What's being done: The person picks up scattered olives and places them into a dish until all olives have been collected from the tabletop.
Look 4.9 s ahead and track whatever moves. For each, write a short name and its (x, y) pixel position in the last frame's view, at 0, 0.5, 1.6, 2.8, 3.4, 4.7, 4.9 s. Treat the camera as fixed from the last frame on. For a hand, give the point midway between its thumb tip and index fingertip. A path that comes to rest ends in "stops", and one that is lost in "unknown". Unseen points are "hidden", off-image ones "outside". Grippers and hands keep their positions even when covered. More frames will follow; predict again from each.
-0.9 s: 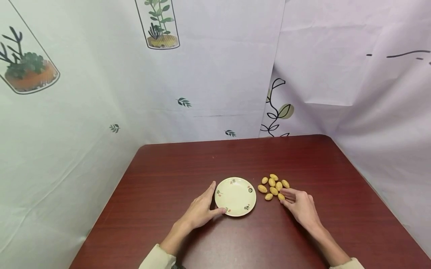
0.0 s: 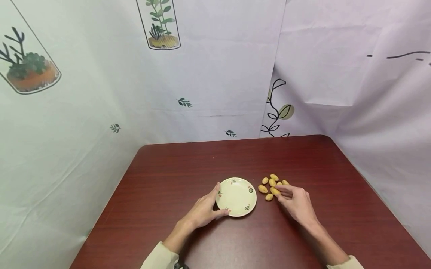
yellow olive: (275, 192) (261, 192) (233, 203) stops
right hand: (275, 192) (257, 192) (228, 206) (231, 203) (252, 188) (259, 191) (259, 191)

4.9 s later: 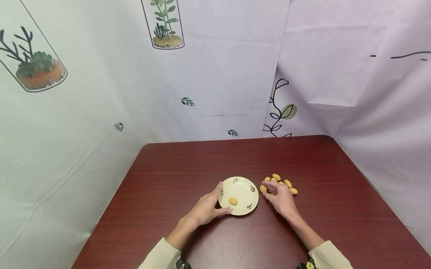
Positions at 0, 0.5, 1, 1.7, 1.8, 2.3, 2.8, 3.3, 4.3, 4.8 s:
yellow olive: (263, 189) (264, 189) (263, 185) (251, 188) (249, 191) (243, 199) (241, 205) stops
right hand: (261, 190) (262, 189) (262, 185) (248, 189) (245, 192) (239, 201) (236, 205) (237, 206) (250, 192) (268, 184)

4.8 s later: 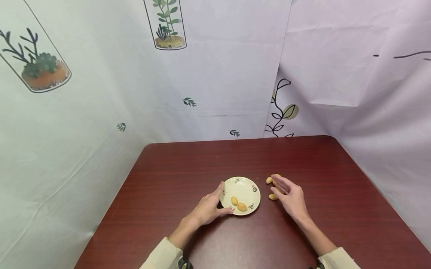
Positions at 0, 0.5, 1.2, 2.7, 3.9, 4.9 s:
yellow olive: (295, 191) (295, 191) (295, 191) (296, 190) (266, 190) (242, 200)
right hand: (270, 184) (289, 185) (293, 190) (295, 188) (264, 189) (238, 200)

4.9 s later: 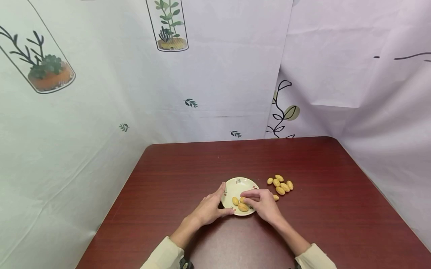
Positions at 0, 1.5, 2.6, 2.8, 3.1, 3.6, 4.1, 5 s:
yellow olive: (275, 198) (275, 198) (275, 198) (275, 198) (273, 198) (273, 198) (272, 196) (250, 193)
right hand: (239, 200) (256, 188) (271, 193) (270, 194) (270, 198) (269, 198) (269, 197) (245, 194)

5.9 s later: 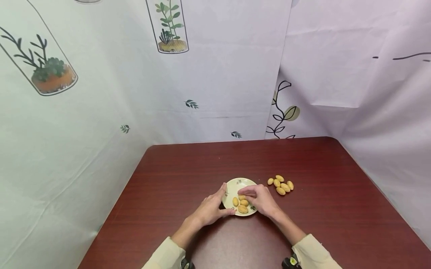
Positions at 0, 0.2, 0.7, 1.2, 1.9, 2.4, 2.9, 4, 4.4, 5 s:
yellow olive: (281, 191) (281, 191) (281, 191) hidden hidden (280, 194) (281, 196) (276, 193) (271, 190) (260, 190)
right hand: (239, 198) (239, 198) (243, 193) (258, 184) (275, 187) (275, 193) (276, 196) (271, 193) (266, 191) (256, 193)

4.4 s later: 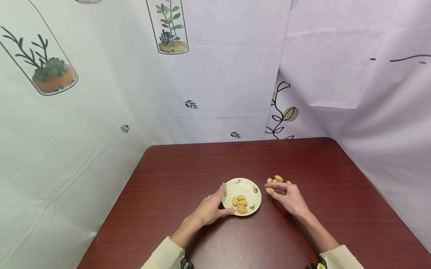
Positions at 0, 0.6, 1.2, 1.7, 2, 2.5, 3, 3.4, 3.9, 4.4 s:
yellow olive: (270, 190) (260, 190) (253, 193) (251, 197) (250, 198) stops
right hand: (265, 191) (255, 192) (249, 196) (247, 199) (247, 201) (247, 201) (248, 195) (266, 180) (288, 175) (289, 184)

